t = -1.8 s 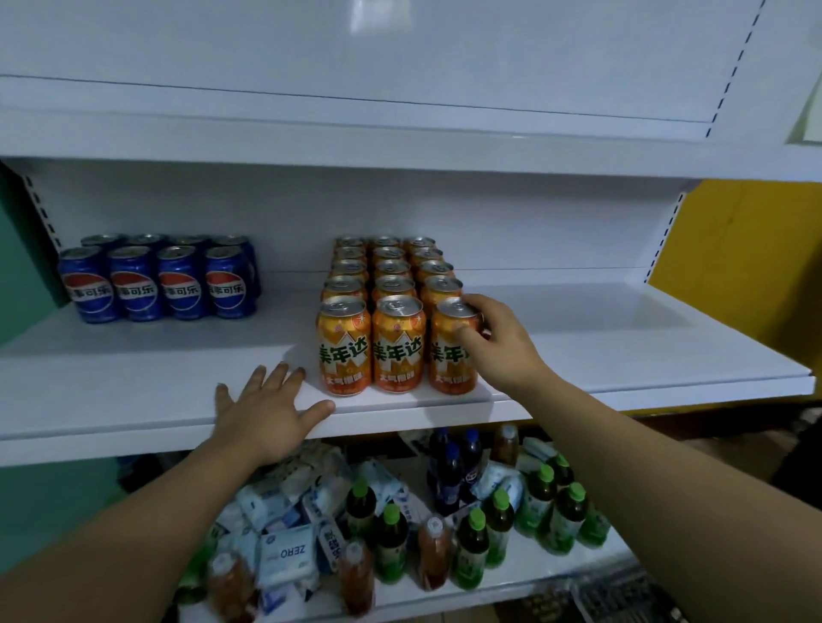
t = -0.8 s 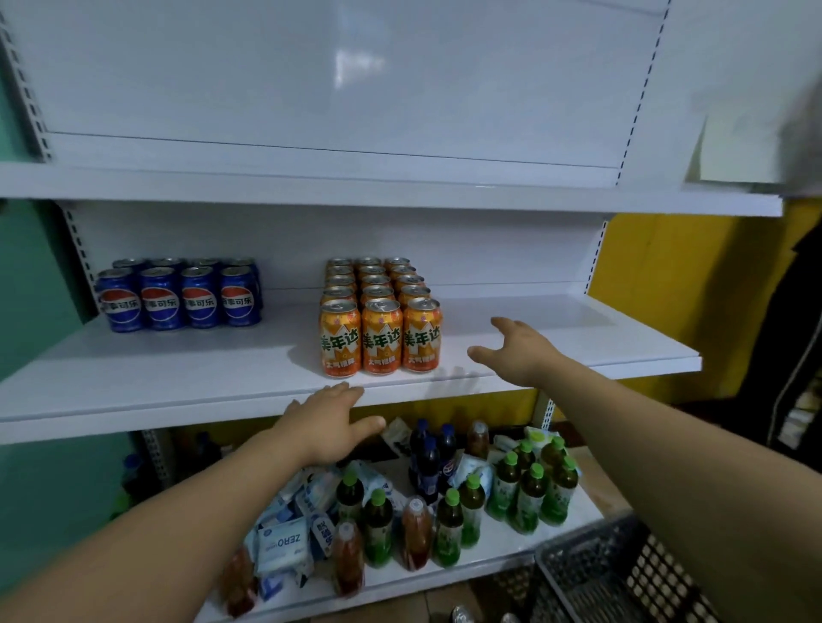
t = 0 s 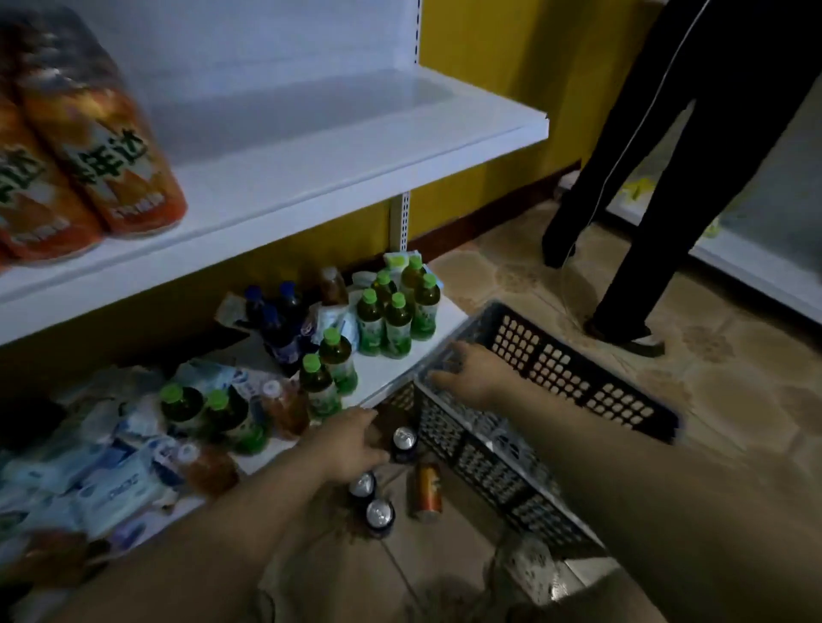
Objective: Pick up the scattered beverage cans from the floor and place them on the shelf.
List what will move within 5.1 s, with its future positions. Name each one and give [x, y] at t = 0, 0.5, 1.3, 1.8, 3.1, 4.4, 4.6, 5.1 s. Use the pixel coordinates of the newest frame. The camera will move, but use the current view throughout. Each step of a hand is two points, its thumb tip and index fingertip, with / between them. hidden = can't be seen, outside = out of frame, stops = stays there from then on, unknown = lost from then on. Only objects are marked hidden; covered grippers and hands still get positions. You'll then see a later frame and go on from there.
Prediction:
orange Mirinda can: [428, 489] [428, 489] [416, 496] [413, 487] [280, 185] [185, 107] [171, 94] [150, 69]
left hand: [397, 452]/[376, 405] [397, 488]/[390, 463] [409, 500]/[400, 480] [421, 492]/[399, 480] [311, 225]/[269, 177] [68, 95]/outside [71, 86]/outside [56, 83]/outside
right hand: [425, 369]/[448, 346] [421, 466]/[435, 452] [424, 486]/[434, 479] [408, 474]/[425, 469] [239, 114]/[259, 72] [175, 122]/[167, 39] [150, 103]/[157, 22] [112, 69]/[139, 11]

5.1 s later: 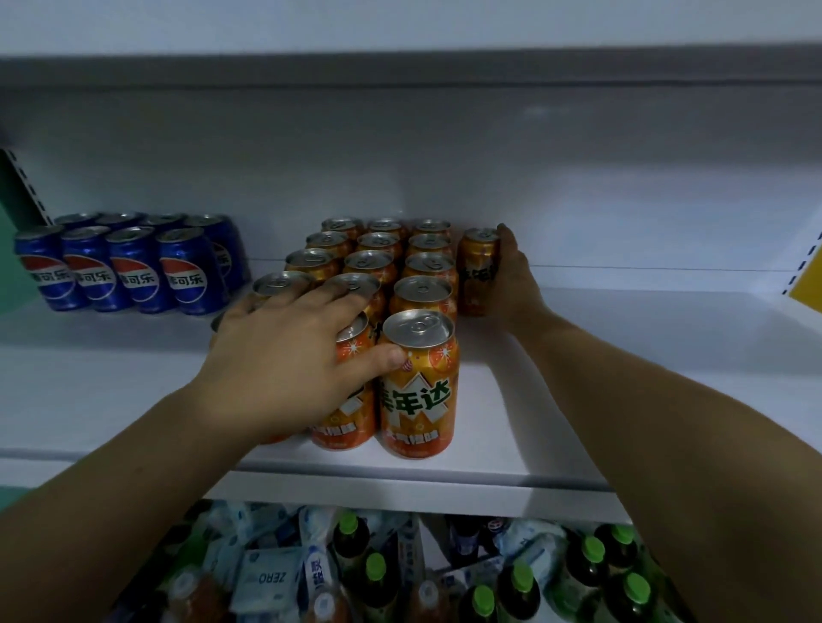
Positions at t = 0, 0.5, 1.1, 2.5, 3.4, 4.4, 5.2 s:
orange Mirinda can: [479, 271] [474, 260] [478, 247] stops
left hand: [403, 345]/[376, 270] [407, 346]/[380, 266] [411, 345]/[375, 276] outside outside outside outside/[12, 382]
right hand: [452, 270]/[494, 227] [448, 270]/[498, 218] [478, 293]/[521, 249] outside outside outside outside/[26, 274]

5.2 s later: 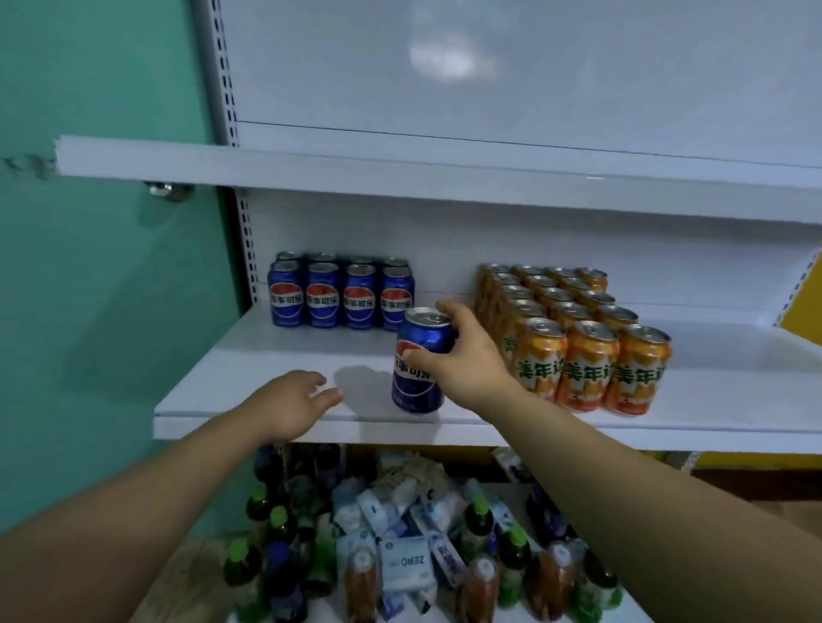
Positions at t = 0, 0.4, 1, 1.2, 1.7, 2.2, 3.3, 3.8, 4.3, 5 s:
blue Pepsi can: [421, 361] [333, 344] [281, 313] stops
blue Pepsi can: outside outside outside outside outside outside outside outside outside [771, 606]
left hand: [342, 387]/[324, 376] [275, 385]/[257, 358] [276, 385]/[258, 356] [275, 386]/[257, 356] [275, 384]/[257, 356] [423, 388]/[407, 345] outside outside outside outside/[766, 603]
right hand: [407, 349]/[435, 298] [318, 343]/[338, 300] [270, 311]/[287, 274] [265, 312]/[281, 275] [273, 318]/[301, 274] [454, 306]/[481, 271] outside outside outside [805, 587]/[815, 583]

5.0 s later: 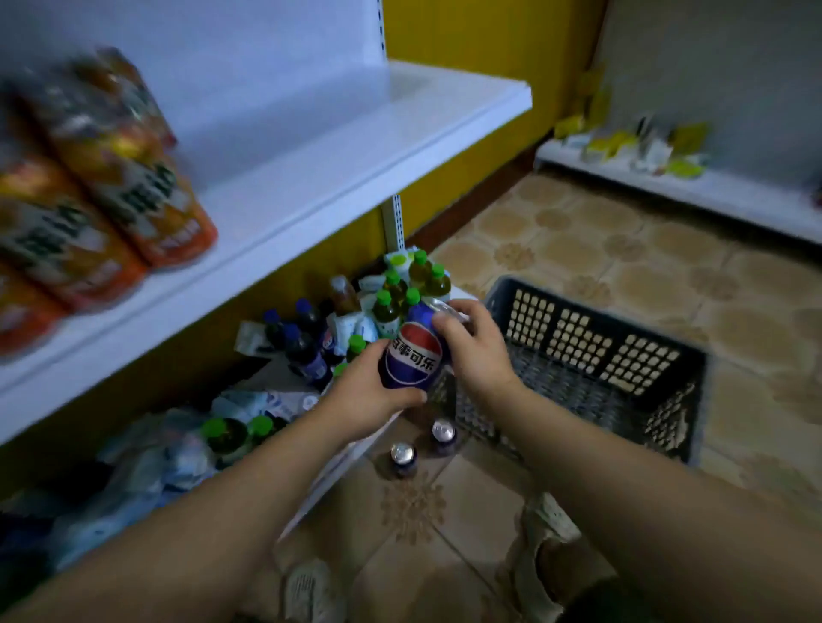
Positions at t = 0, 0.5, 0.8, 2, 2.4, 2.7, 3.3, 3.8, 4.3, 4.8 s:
blue Pepsi can: [416, 349] [109, 262] outside outside outside outside stops
left hand: [426, 399]/[413, 349] [171, 369]/[72, 245] outside outside outside outside outside [401, 429]/[370, 335] [428, 433]/[411, 390] [425, 442]/[416, 421]
right hand: [427, 317]/[439, 303] outside/[84, 76] unknown

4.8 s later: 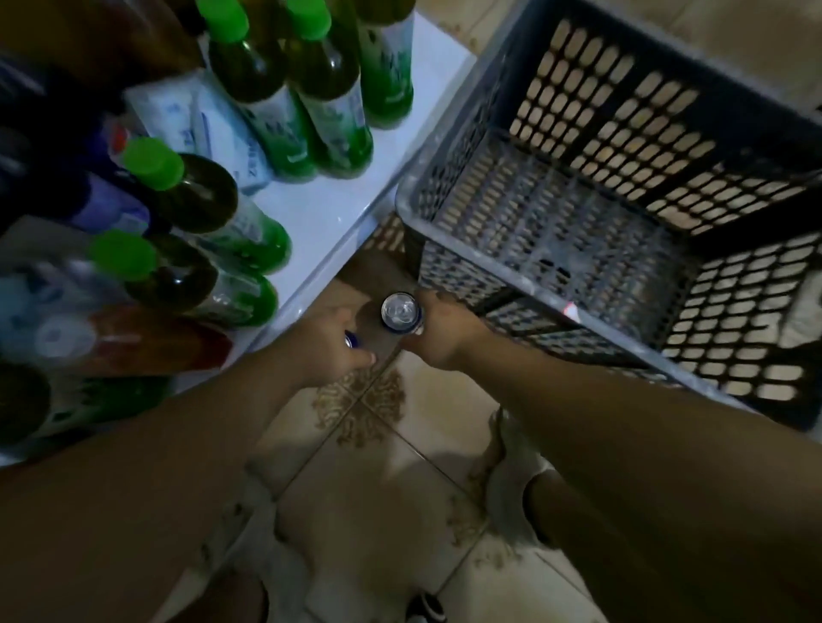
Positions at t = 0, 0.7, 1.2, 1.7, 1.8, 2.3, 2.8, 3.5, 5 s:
left hand: [367, 358]/[352, 313] [379, 392]/[359, 333] unknown
right hand: [397, 339]/[416, 290] [373, 352]/[403, 288] unknown

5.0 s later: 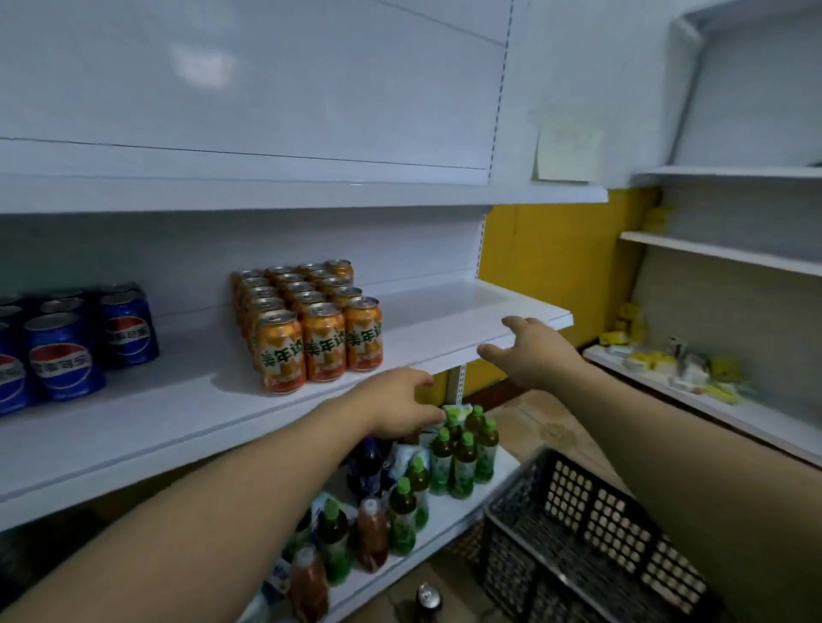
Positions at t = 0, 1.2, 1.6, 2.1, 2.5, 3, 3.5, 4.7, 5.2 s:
blue Pepsi can: [428, 604] [428, 604] [428, 604] [434, 595] [469, 539] [470, 428] [263, 399] [125, 360] [130, 344]
left hand: [448, 411]/[435, 375] [436, 586]/[428, 569] [422, 610]/[417, 585] [420, 619]/[420, 590] [465, 569]/[465, 537] [475, 453]/[464, 418] [267, 454]/[253, 394] [71, 444]/[43, 419] [71, 443]/[43, 417]
right hand: [475, 341]/[505, 313] [466, 558]/[485, 551] [445, 597]/[457, 590] [430, 595]/[439, 582] [476, 516]/[479, 515] [461, 399]/[476, 397] [225, 379]/[257, 343] [103, 374]/[128, 323] [109, 359]/[140, 311]

